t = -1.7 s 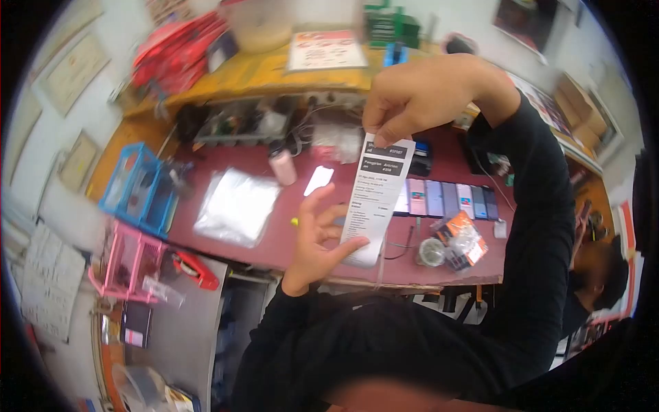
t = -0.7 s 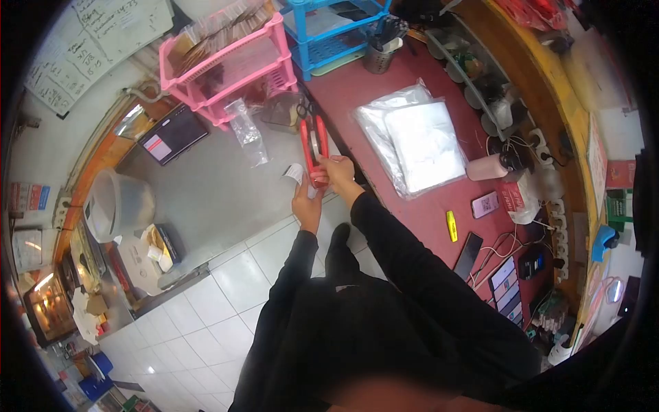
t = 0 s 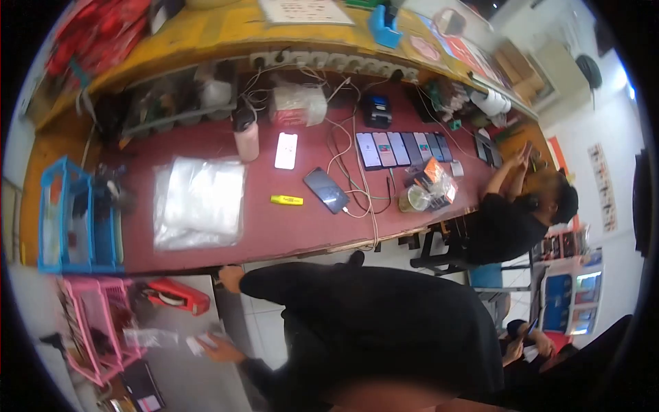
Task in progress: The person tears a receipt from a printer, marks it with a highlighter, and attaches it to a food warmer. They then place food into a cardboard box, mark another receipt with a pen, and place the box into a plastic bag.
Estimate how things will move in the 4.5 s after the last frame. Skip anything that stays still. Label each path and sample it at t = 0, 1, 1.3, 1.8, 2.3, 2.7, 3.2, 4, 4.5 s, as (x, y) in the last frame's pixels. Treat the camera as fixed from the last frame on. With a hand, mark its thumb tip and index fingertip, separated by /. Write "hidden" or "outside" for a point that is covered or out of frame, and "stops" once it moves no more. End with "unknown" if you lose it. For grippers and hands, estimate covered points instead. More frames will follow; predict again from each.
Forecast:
long printed receipt: (201, 343) (391, 191) (421, 171) (479, 165) (437, 162) (436, 166) (430, 171) stops
strip of clear tape: hidden hidden hidden hidden (488, 165) (467, 150) (434, 156) hidden hidden
left hand: (207, 333)/(194, 338) (392, 199)/(388, 182) (423, 179)/(419, 163) (476, 170)/(481, 159) (433, 167)/(443, 158) (435, 168)/(443, 155) (430, 173)/(437, 157) stops
right hand: (223, 283)/(226, 279) (444, 154)/(461, 141) (441, 153)/(457, 141) (493, 176)/(493, 175) (491, 168)/(487, 168) (470, 151)/(466, 152) (434, 160)/(435, 163) (432, 165)/(435, 168) (431, 165)/(434, 169)

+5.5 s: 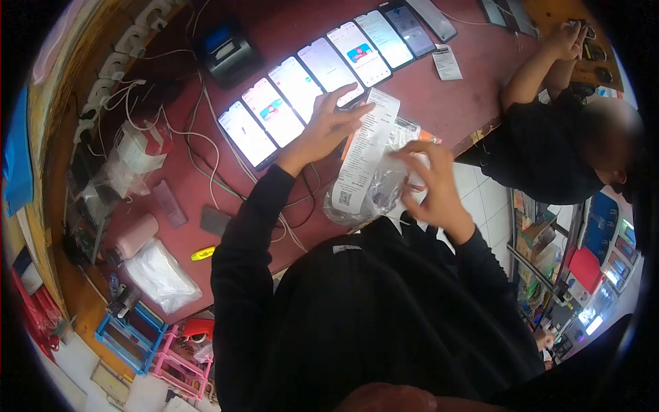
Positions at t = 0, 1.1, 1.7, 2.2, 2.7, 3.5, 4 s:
long printed receipt: (364, 150) (365, 180) hidden hidden hidden hidden hidden
short order receipt: (446, 63) (446, 63) (446, 63) (446, 63) (446, 63) (433, 205) (327, 370)
left hand: (358, 127)/(370, 105) (236, 242)/(223, 229) (215, 272)/(197, 271) (251, 305)/(233, 311) (255, 299)/(236, 305) (371, 222)/(371, 216) (312, 258)/(311, 253)
right hand: (409, 186)/(401, 160) (392, 191)/(399, 191) unknown

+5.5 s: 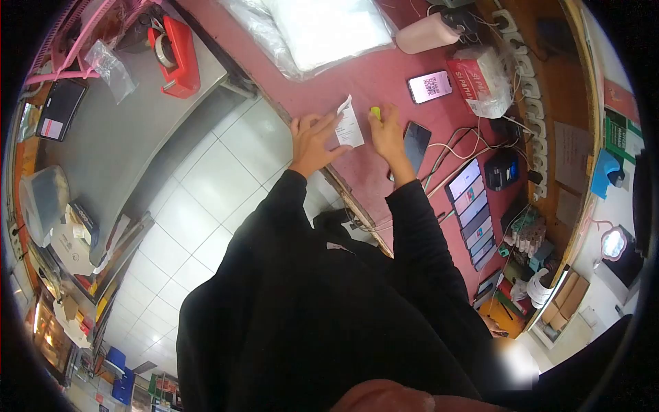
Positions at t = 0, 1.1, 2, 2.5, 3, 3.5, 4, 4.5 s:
short order receipt: (347, 125) (346, 123) (350, 123) (353, 123) (353, 123) (353, 124) (349, 123) (380, 111)
yellow highlighter: (377, 114) (364, 145) (376, 114) (367, 110) (366, 132) (381, 137) stops
left hand: (348, 148)/(341, 116) (347, 148)/(341, 115) (351, 149)/(343, 116) (352, 150)/(344, 116) (353, 151)/(349, 119) (349, 151)/(352, 120) (358, 135)/(345, 111) (387, 129)/(375, 106)
right hand: (373, 114)/(387, 104) (355, 143)/(360, 137) (370, 111)/(378, 95) (365, 108)/(369, 98) (370, 139)/(382, 122) (405, 249)/(415, 244) (431, 256)/(441, 254) (430, 255)/(441, 253)

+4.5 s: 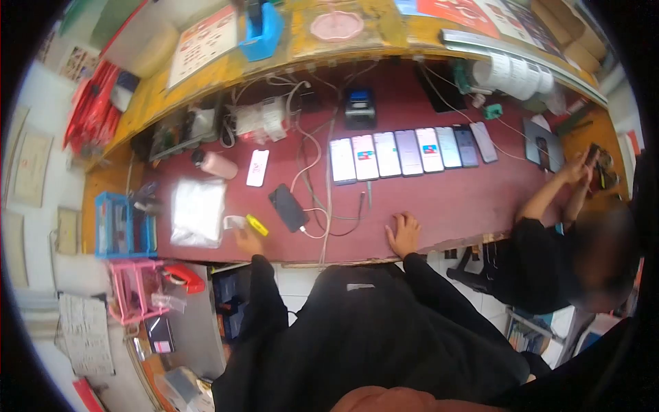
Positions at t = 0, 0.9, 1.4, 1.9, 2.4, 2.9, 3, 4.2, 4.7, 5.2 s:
short order receipt: (235, 222) (301, 271) (345, 225) (353, 229) (340, 237) (346, 240) (343, 241) (329, 203) (337, 207) (328, 319)
smartphone with pale screen: (449, 147) (447, 147) (454, 157) (394, 176) (373, 180) (369, 180) (367, 181) (381, 170) (450, 147) (444, 176)
black charging cable: (362, 199) (362, 199) (362, 199) (365, 206) (356, 212) (361, 220) (359, 221) (338, 200) (348, 189) hidden
left hand: (244, 225)/(233, 223) (305, 263)/(304, 260) (348, 215)/(345, 212) (362, 204)/(366, 205) (355, 212)/(356, 208) (361, 218)/(361, 219) (360, 219)/(360, 217) (325, 176)/(331, 178) (339, 177)/(327, 175) (320, 313)/(317, 308)
right hand: (388, 228)/(396, 215) (451, 153)/(444, 119) (457, 153)/(461, 141) (411, 163)/(409, 160) (382, 160)/(380, 157) (377, 163)/(381, 156) (373, 164)/(378, 157) (375, 189)/(396, 159) (445, 163)/(457, 134) (398, 214)/(397, 202)

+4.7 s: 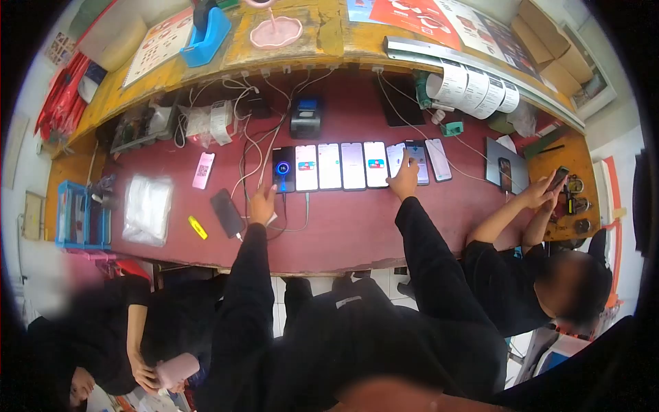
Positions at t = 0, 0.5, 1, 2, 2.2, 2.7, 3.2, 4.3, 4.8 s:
short order receipt: (271, 217) (259, 326) outside outside outside outside outside hidden hidden
smartphone with pale screen: (396, 163) (378, 194) hidden hidden hidden hidden hidden hidden hidden
left hand: (274, 187)/(265, 184) (250, 322)/(248, 315) outside outside outside outside outside unknown
right hand: (390, 179)/(406, 150) (328, 229)/(327, 217) (211, 381)/(208, 379) (172, 373)/(172, 373) outside outside outside unknown

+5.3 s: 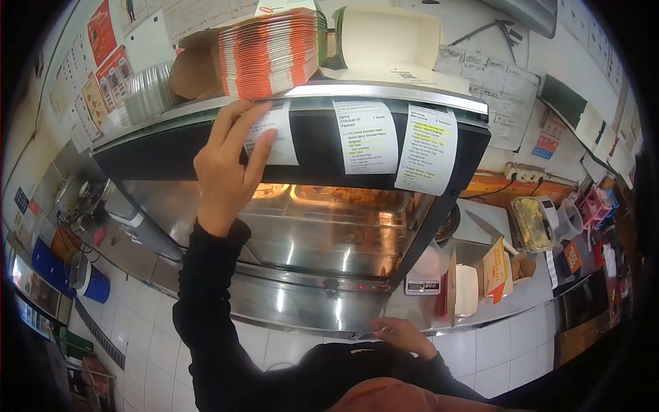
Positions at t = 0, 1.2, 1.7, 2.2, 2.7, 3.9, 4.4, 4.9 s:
short order receipt: (271, 134) (305, 122) stops
clear plastic glove: hidden hidden hidden hidden (430, 251) (470, 250) (426, 294) (389, 294)
left hand: (272, 132)/(266, 105) (309, 261)/(302, 247) (363, 315)/(363, 310) (393, 302)/(393, 297) (432, 228)/(417, 231) (483, 264)/(480, 248) (412, 302)/(415, 297) (395, 314)/(397, 284)
right hand: (377, 335)/(373, 324) (378, 348)/(375, 335) (384, 345)/(384, 333) (416, 341)/(416, 327) (494, 314)/(489, 302) (515, 247)/(512, 243) (453, 279)/(451, 276) (414, 296)/(415, 290)

